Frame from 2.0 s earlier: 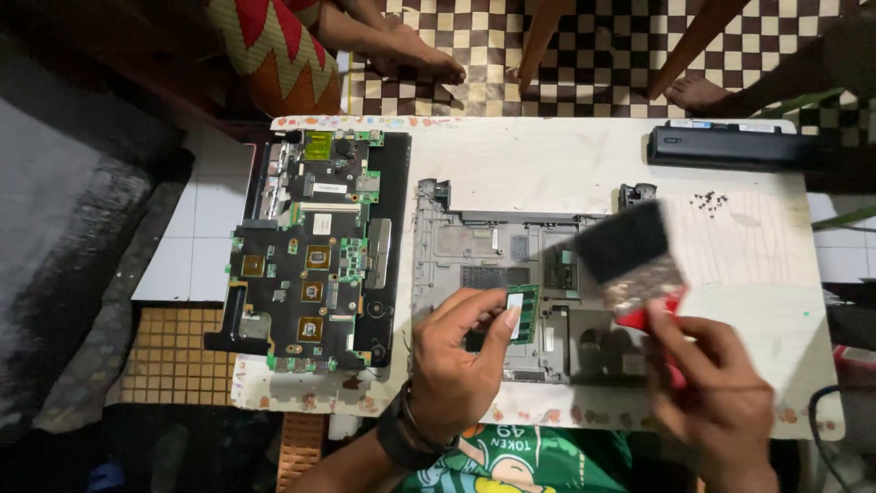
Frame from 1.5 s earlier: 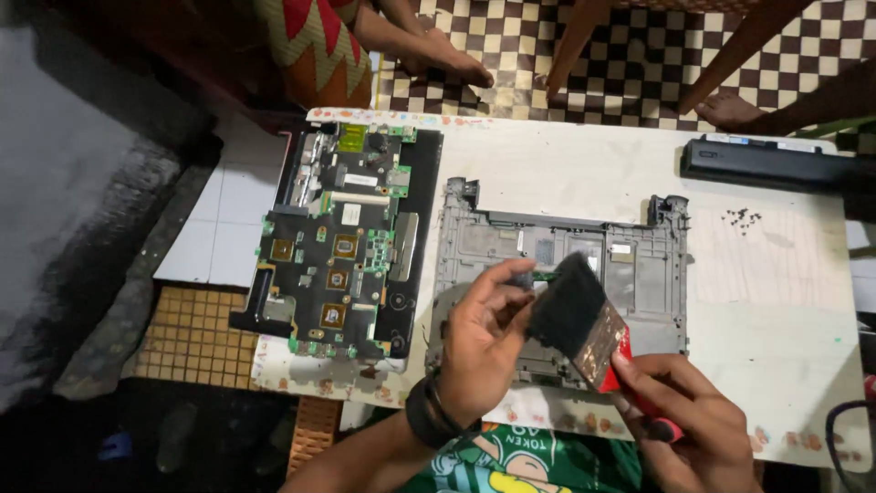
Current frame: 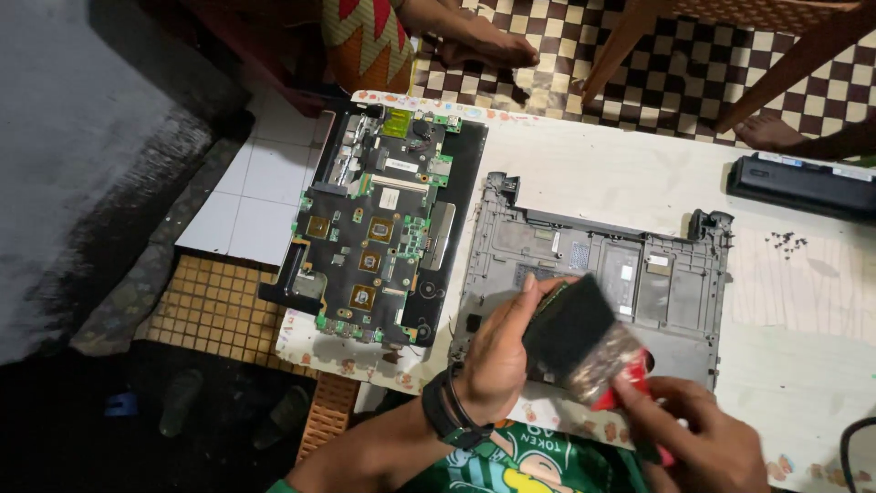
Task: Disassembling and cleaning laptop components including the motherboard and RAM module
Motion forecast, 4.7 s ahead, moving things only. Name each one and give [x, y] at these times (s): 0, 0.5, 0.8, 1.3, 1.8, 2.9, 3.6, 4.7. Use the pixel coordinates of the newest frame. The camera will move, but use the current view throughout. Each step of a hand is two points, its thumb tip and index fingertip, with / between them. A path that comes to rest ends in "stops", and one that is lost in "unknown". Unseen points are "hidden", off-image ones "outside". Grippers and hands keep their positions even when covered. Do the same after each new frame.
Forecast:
red-handled paintbrush with black bristles: [602, 362] [693, 327] [656, 327] [646, 325] [640, 326] [636, 327] [575, 363] [590, 363]
green RAM module with white label: [550, 296] [517, 307] [384, 207] hidden hidden hidden [547, 292] [557, 294]
red-handled screwdriver: [661, 451] [720, 419] [692, 410] [682, 404] [675, 403] [672, 405] [622, 442] [647, 441]
left hand: [526, 277]/[580, 282] [507, 293]/[537, 282] [399, 212]/[398, 171] [424, 209]/[404, 178] [422, 206]/[390, 169] [422, 205]/[388, 166] [510, 283]/[564, 263] [514, 291]/[524, 325]
right hand: [653, 450]/[617, 388] [702, 387]/[704, 345] [678, 396]/[670, 344] [656, 387]/[659, 342] [658, 390]/[654, 344] [657, 391]/[650, 347] [615, 430]/[587, 378] [639, 431]/[605, 381]

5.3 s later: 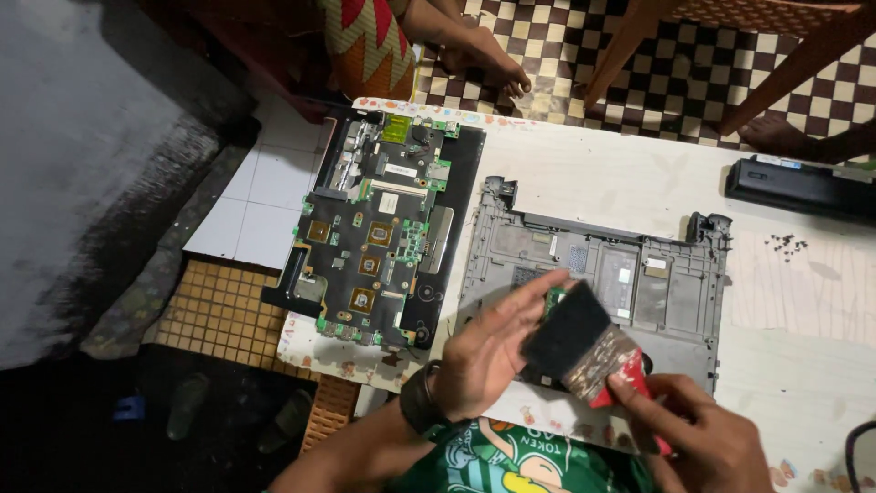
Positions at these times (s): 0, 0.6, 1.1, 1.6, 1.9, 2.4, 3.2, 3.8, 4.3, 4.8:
red-handled paintbrush with black bristles: [598, 363] [606, 353] [601, 360] [584, 377] [713, 321] [800, 351] [794, 339] [786, 328] [725, 327] [725, 327]
green RAM module with white label: [553, 301] hidden hidden [555, 299] [537, 316] [523, 329] [492, 336] [416, 285] [377, 222] [384, 200]
red-handled screwdriver: [658, 441] [663, 430] [660, 439] [646, 454] [740, 410] [796, 409] [771, 355] [731, 329] [723, 334] [723, 334]
left hand: [515, 303]/[562, 298] [530, 322]/[566, 283] [534, 324]/[572, 283] [527, 313]/[564, 268] [532, 315]/[548, 261] [516, 334]/[536, 295] [493, 356]/[499, 321] [406, 287]/[398, 265] [376, 221]/[363, 208] [373, 216]/[364, 181]
right hand: [634, 422]/[609, 382] [649, 430]/[627, 372] [653, 437]/[619, 379] [630, 435]/[598, 393] [712, 384]/[729, 339] [782, 413]/[808, 357] [751, 356]/[780, 319] [727, 334]/[764, 303] [408, 246]/[394, 220] [403, 212]/[398, 194]

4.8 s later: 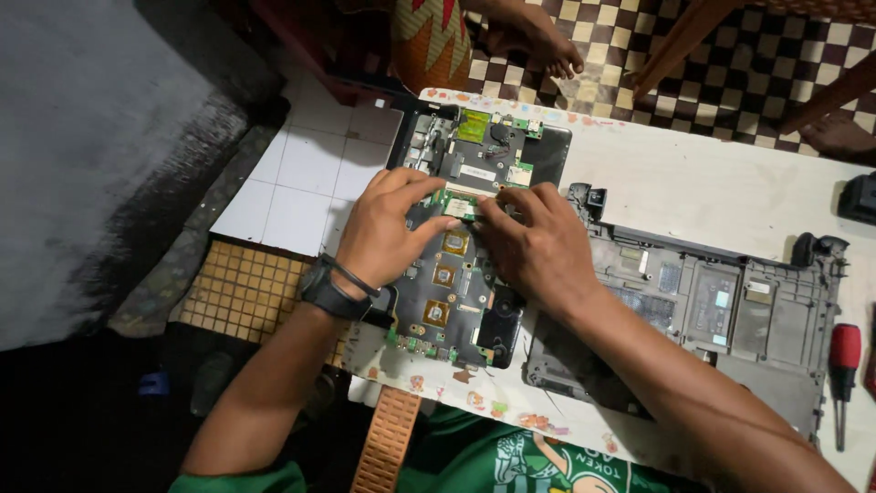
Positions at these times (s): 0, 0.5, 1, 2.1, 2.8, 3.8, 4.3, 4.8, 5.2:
right hand: [484, 220]/[481, 201] [478, 224]/[475, 202] [484, 226]/[476, 198] [485, 241]/[503, 223] [485, 242]/[498, 216] [489, 226]/[484, 206] [492, 229]/[488, 211] stops

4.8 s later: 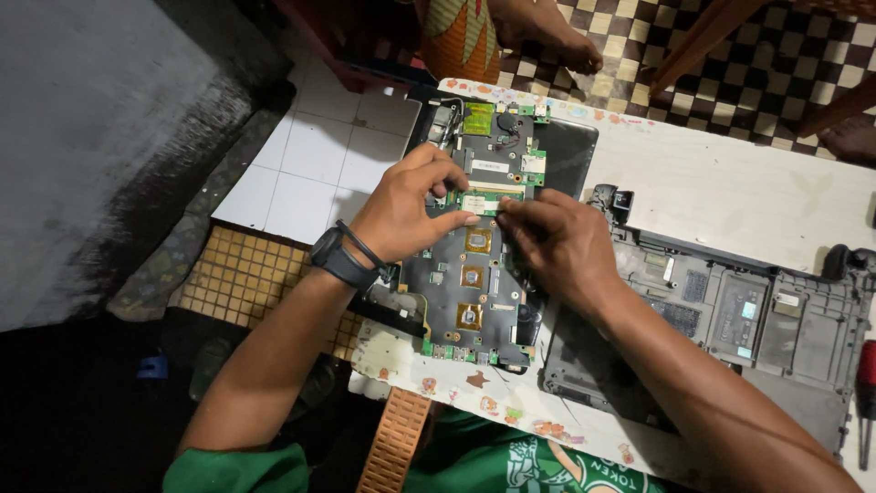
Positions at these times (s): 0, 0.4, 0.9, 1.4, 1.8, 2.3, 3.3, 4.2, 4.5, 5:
left hand: [469, 219]/[465, 189] [469, 217]/[470, 181] [470, 215]/[473, 180] [472, 213]/[476, 180] [474, 217]/[478, 183] [473, 211]/[480, 185] [469, 223]/[474, 212] [478, 221]/[475, 197] [483, 218]/[478, 191] [479, 217]/[471, 175]
right hand: [514, 228]/[505, 217] [511, 225]/[504, 216] [514, 222]/[517, 200] [514, 221]/[511, 202] [523, 217]/[513, 197] [518, 220]/[515, 206] [480, 310]/[498, 254] stops

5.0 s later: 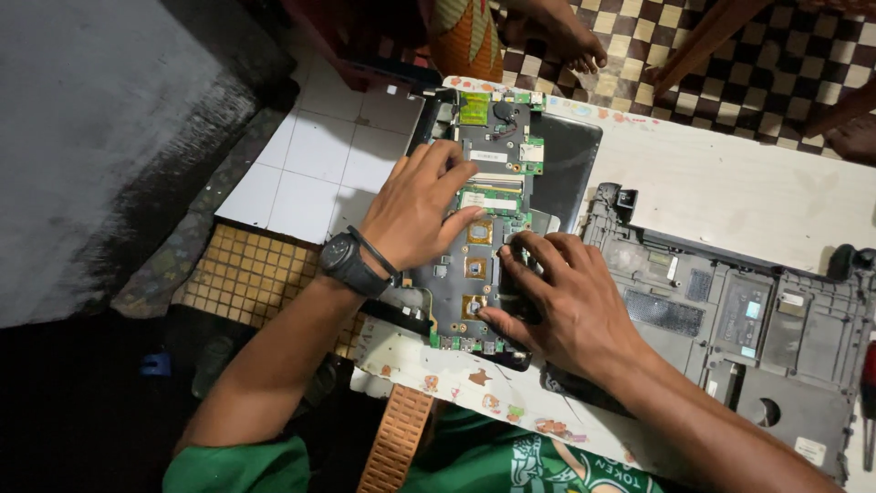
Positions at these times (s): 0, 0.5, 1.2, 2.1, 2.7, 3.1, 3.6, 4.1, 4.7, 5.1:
left hand: [482, 214]/[474, 172] [496, 227]/[487, 177] [518, 213]/[517, 180] [492, 205]/[491, 173] [495, 204]/[494, 175] [496, 204]/[495, 176] [493, 203]/[495, 174] [493, 201]/[495, 172] [482, 200]/[488, 170] [479, 201]/[481, 176]
right hand: [487, 308]/[501, 255] [516, 272]/[512, 242] [515, 272]/[501, 252] [508, 261]/[507, 208] [527, 221]/[517, 193] [525, 209]/[521, 192] [526, 229]/[514, 200] [512, 210]/[511, 185] [522, 210]/[511, 178] [530, 218]/[512, 184]

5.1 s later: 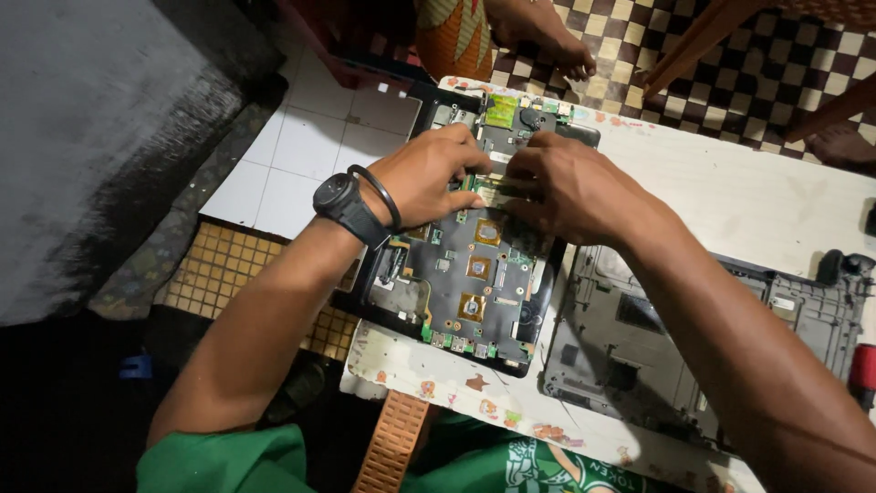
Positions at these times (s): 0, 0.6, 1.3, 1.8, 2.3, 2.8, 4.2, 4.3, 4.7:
red-handled screwdriver: [862, 392] [862, 392] [862, 392] [862, 392] [862, 392] [862, 392] outside outside [780, 222]
right hand: [531, 220]/[513, 186] [521, 230]/[507, 182] [510, 221]/[506, 193] [524, 224]/[507, 178] [519, 236]/[502, 188] [519, 220]/[504, 173] outside outside [684, 227]/[730, 181]

